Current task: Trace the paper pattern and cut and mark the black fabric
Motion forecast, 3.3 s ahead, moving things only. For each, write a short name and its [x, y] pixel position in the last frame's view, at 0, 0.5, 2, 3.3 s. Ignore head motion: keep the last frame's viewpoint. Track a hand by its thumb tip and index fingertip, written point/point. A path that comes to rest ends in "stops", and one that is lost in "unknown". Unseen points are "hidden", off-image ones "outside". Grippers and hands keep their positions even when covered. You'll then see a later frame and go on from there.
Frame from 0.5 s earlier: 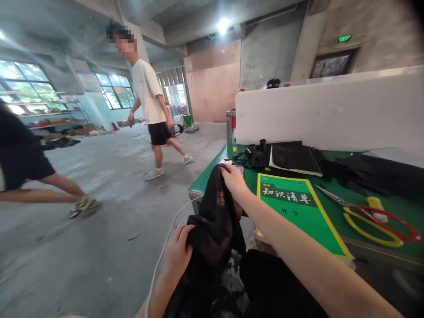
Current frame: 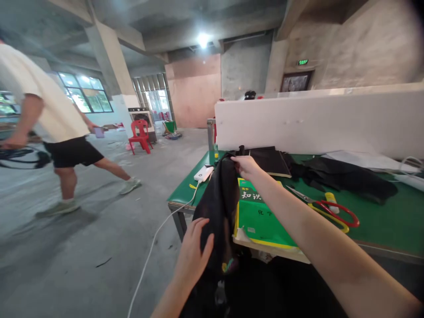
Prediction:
large black fabric piece: [217, 216] [219, 205] [124, 260] [204, 282]
left hand: [209, 234]/[210, 219] [228, 212]/[217, 203] [69, 137]/[61, 132] [163, 195]/[170, 192]
right hand: [231, 158]/[231, 156] [218, 164]/[220, 163] [163, 257]/[164, 253] [262, 220]/[253, 217]

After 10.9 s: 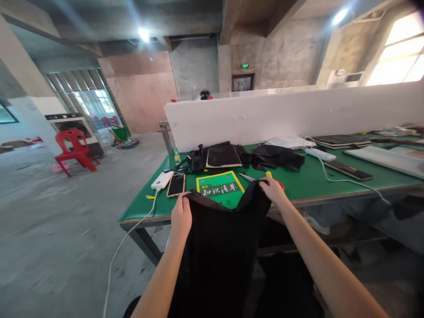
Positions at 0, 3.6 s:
large black fabric piece: [222, 247] [260, 210]

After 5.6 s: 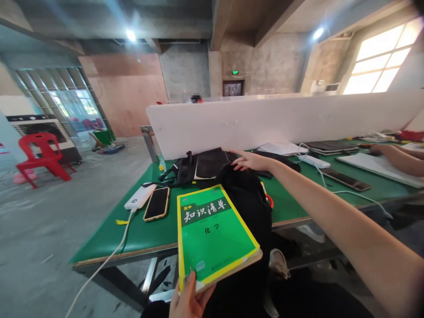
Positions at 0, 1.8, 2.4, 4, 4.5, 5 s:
large black fabric piece: [252, 216] [237, 220] [237, 220] hidden [257, 226] [212, 275]
green and yellow book: [213, 234] [210, 235] [208, 235] [209, 231] [219, 239] [278, 250]
scissors with red and yellow handles: [268, 198] [250, 194] [274, 189] [286, 189] stops
left hand: [195, 273]/[192, 264] [193, 263]/[197, 254] [192, 265]/[195, 259] unknown
right hand: [240, 165]/[232, 153] [246, 199]/[255, 195] [270, 191]/[277, 188] [237, 231]/[235, 236] [251, 241]/[250, 237] [320, 254]/[315, 252]

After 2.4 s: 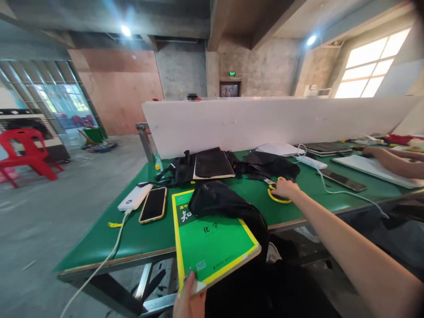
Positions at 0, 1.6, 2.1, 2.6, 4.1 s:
large black fabric piece: [238, 221] hidden [260, 227] [214, 279] [222, 269]
green and yellow book: [210, 237] [209, 233] [221, 241] [282, 252] [284, 242]
scissors with red and yellow handles: [276, 188] [288, 188] stops
right hand: [272, 191]/[278, 188] [241, 232]/[238, 237] [257, 242]/[254, 239] [328, 254]/[321, 252] [331, 257]/[326, 254]

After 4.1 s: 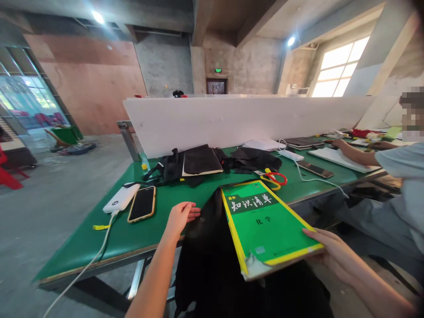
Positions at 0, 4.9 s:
large black fabric piece: [212, 256] [261, 226]
green and yellow book: [265, 224] [225, 212]
left hand: [192, 203]/[196, 205] [207, 232]/[207, 232]
right hand: [301, 231]/[297, 230] [262, 245]/[257, 248]

